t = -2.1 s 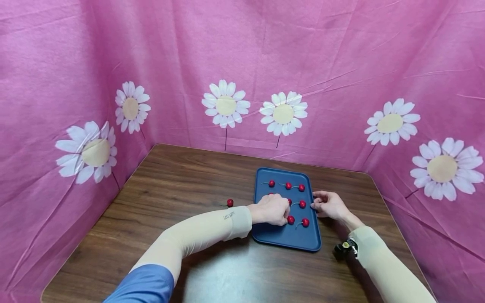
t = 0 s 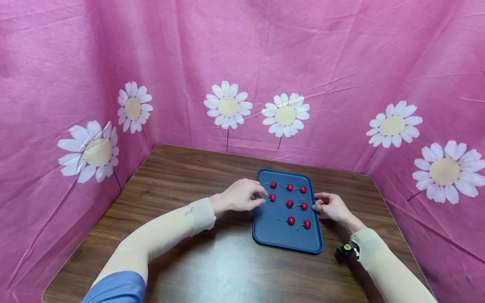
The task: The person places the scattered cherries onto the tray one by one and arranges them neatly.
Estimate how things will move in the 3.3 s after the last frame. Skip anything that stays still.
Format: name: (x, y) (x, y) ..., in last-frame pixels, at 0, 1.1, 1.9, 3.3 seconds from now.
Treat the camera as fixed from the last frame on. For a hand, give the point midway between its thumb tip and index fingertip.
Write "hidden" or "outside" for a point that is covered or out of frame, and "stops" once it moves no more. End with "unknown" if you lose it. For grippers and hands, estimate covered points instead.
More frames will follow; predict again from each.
red cherry with stem: (232, 204) (232, 204) (232, 203) (264, 207)
left hand: (271, 201) (230, 206) (232, 207) (263, 211)

